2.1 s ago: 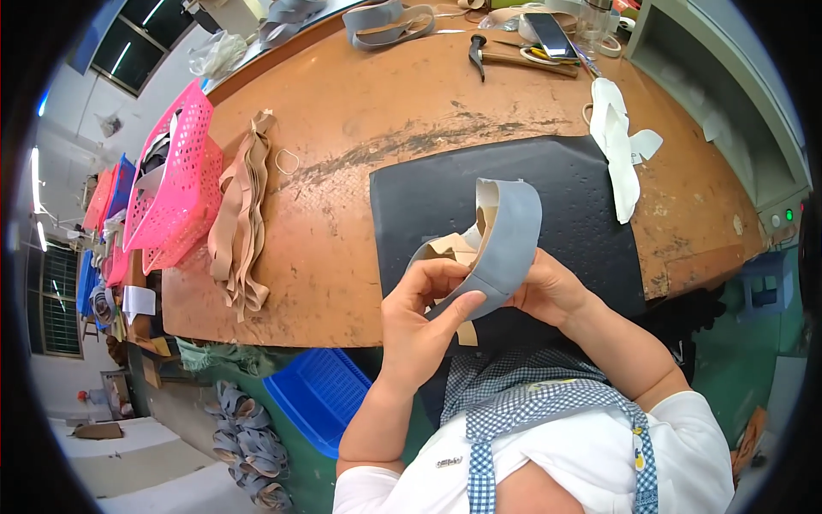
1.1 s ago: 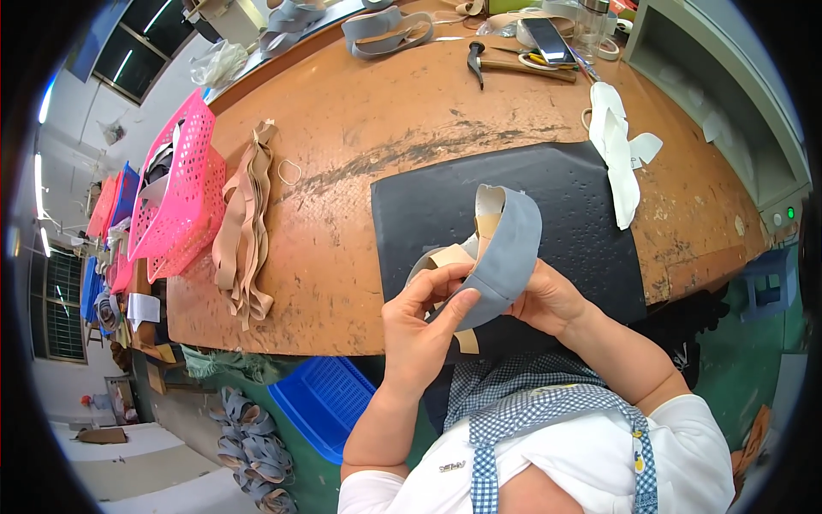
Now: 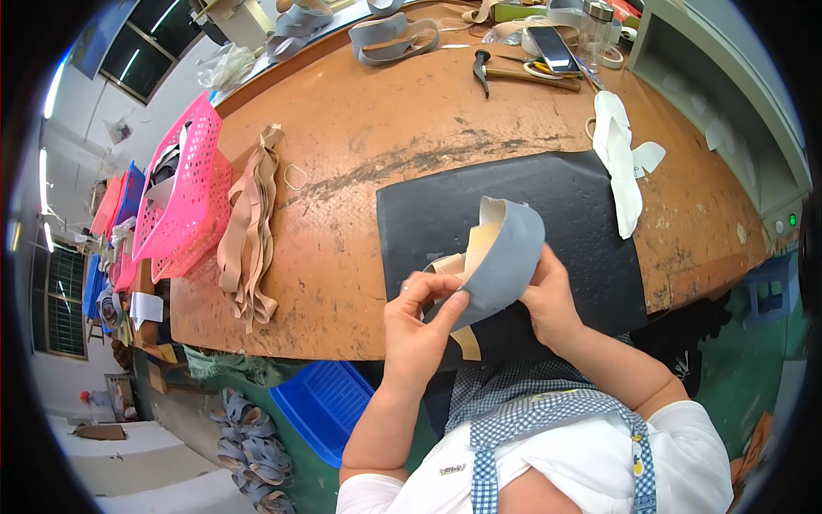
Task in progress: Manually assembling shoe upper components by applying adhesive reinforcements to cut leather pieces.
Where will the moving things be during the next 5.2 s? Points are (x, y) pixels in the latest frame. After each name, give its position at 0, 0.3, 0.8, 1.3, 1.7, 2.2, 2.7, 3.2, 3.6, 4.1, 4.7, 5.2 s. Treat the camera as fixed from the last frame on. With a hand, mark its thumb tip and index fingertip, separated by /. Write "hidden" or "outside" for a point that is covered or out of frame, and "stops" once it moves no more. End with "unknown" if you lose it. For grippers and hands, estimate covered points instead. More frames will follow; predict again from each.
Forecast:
gray-blue leather shoe upper: (503, 266) (510, 282) (512, 258) (484, 240) (498, 240) (489, 259) (487, 257) (486, 255) (458, 221) (418, 191) (452, 274) (430, 305)
tan lining strip: (475, 247) (498, 253) (502, 239) (484, 185) (474, 209) (471, 205) (469, 210) (466, 208) (419, 203) (507, 227) (513, 227) (494, 246)
left hand: (467, 297)/(464, 289) (468, 306)/(464, 300) (469, 304)/(470, 283) (441, 273)/(439, 257) (468, 280)/(462, 262) (466, 283)/(464, 279) (465, 279)/(467, 270) (469, 282)/(470, 265) (437, 277)/(428, 271) (470, 292)/(466, 276) (417, 283)/(406, 245) (438, 281)/(470, 267)
right hand: (496, 281)/(491, 253) (517, 290)/(495, 255) (495, 275)/(497, 237) (504, 208)/(491, 190) (480, 251)/(479, 231) (481, 244)/(478, 230) (490, 230)/(482, 221) (480, 232)/(485, 205) (452, 145)/(454, 139) (477, 304)/(457, 256) (489, 311)/(504, 291) (488, 341)/(496, 317)

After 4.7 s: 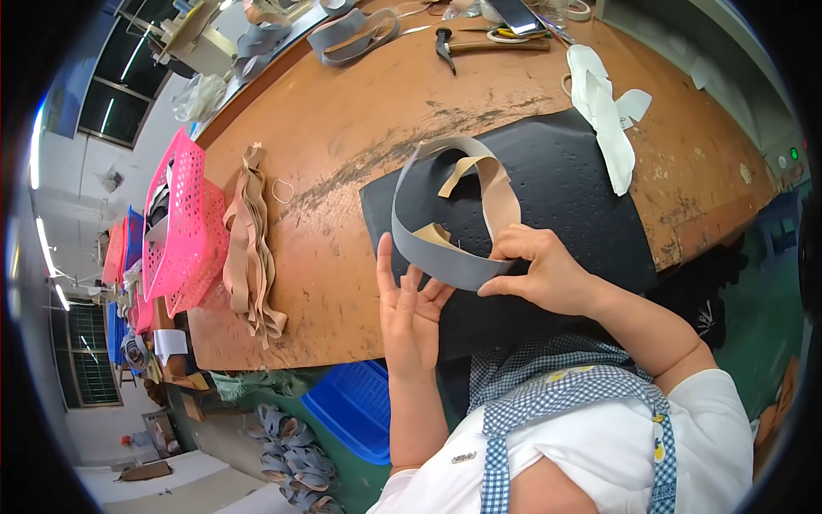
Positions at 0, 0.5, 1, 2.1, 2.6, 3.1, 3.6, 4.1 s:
gray-blue leather shoe upper: (443, 261) (425, 296) (419, 313) (418, 282) (418, 278) (422, 281) (420, 282) (422, 276)
tan lining strip: (498, 203) (481, 226) (476, 234) (483, 223) (487, 222) (495, 221) stops
left hand: (406, 277)/(394, 239) (429, 270)/(462, 251) (455, 303)/(453, 271) (456, 291)/(447, 275) (453, 288)/(443, 271) (450, 291)/(441, 277) (444, 292)/(436, 280) (431, 288)/(428, 285)
right hand: (487, 293)/(499, 271) (488, 325)/(493, 299) (483, 326)/(492, 299) (482, 294)/(501, 284) (478, 288)/(486, 282) (476, 293)/(483, 290) (471, 294)/(477, 290) (467, 298)/(474, 290)

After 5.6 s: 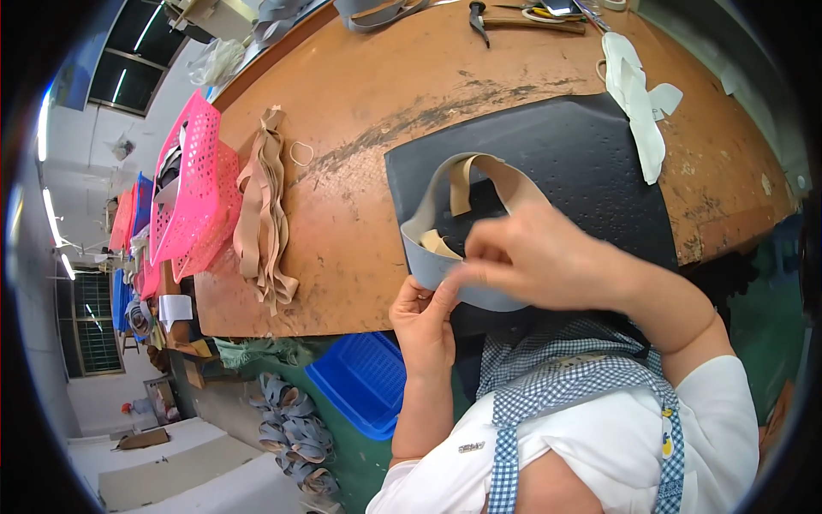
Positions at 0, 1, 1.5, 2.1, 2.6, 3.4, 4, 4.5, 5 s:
gray-blue leather shoe upper: (434, 267) (452, 255) (423, 216) (464, 232) (463, 219) (497, 185) (460, 201) (457, 211) (462, 210)
tan lining strip: (514, 190) (525, 197) (471, 167) (516, 259) (528, 250) (526, 233) (524, 254) (529, 257) (535, 255)
left hand: (451, 280)/(443, 272) (425, 244)/(415, 237) (523, 259)/(523, 238) (529, 286)/(551, 260) (541, 285)/(548, 261) (533, 246)/(524, 239) (524, 260)/(519, 253) stops
right hand: (471, 258)/(485, 249) (478, 258)/(486, 261) (544, 284)/(536, 281) (573, 222)/(566, 207) (571, 230)/(571, 225) (603, 218)/(598, 204) (572, 248)/(569, 236) (576, 234)/(572, 229) (591, 202)/(588, 194)

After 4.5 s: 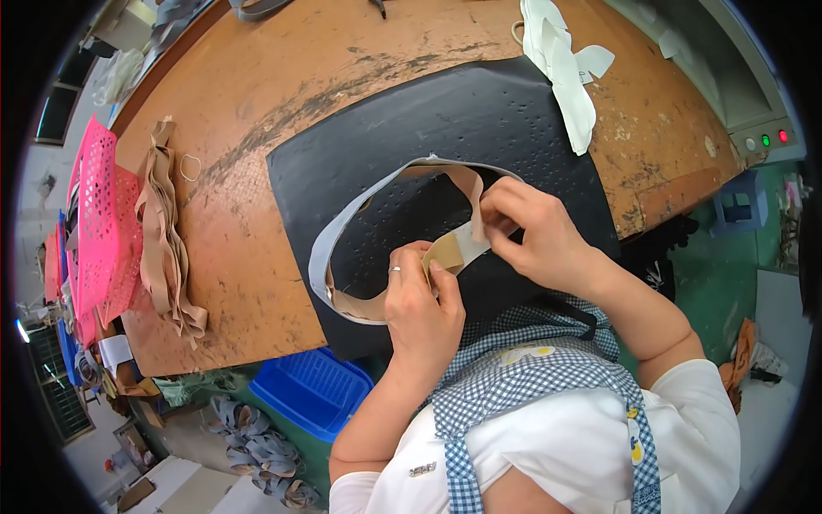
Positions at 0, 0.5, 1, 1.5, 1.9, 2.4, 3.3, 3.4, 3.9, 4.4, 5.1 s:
gray-blue leather shoe upper: (349, 212) (354, 210) (354, 197) (362, 242) (340, 236) (389, 277) (372, 279) (371, 276) (383, 275) (390, 252) (401, 224)
tan lining strip: (441, 253) (447, 251) (440, 253) (440, 263) (455, 266) (442, 320) (442, 289) (442, 279) (454, 258) (469, 238) (486, 228)
left hand: (436, 263)/(431, 255) (440, 262)/(434, 253) (431, 265)/(429, 253) (440, 295)/(436, 278) (442, 273)/(446, 251) (422, 325)/(411, 300) (434, 316)/(429, 281) (437, 317)/(430, 281) (429, 314)/(431, 265) (445, 297)/(453, 244) (456, 285)/(464, 231)
right hand: (495, 219)/(489, 214) (511, 182)/(506, 173) (471, 275)/(472, 243) (468, 257)/(469, 235) (465, 271)/(462, 251) (451, 299)/(443, 268) (445, 258)/(443, 246) (454, 255)/(449, 241) (472, 233)/(473, 226) (491, 220)/(500, 213) (509, 215)/(516, 217)

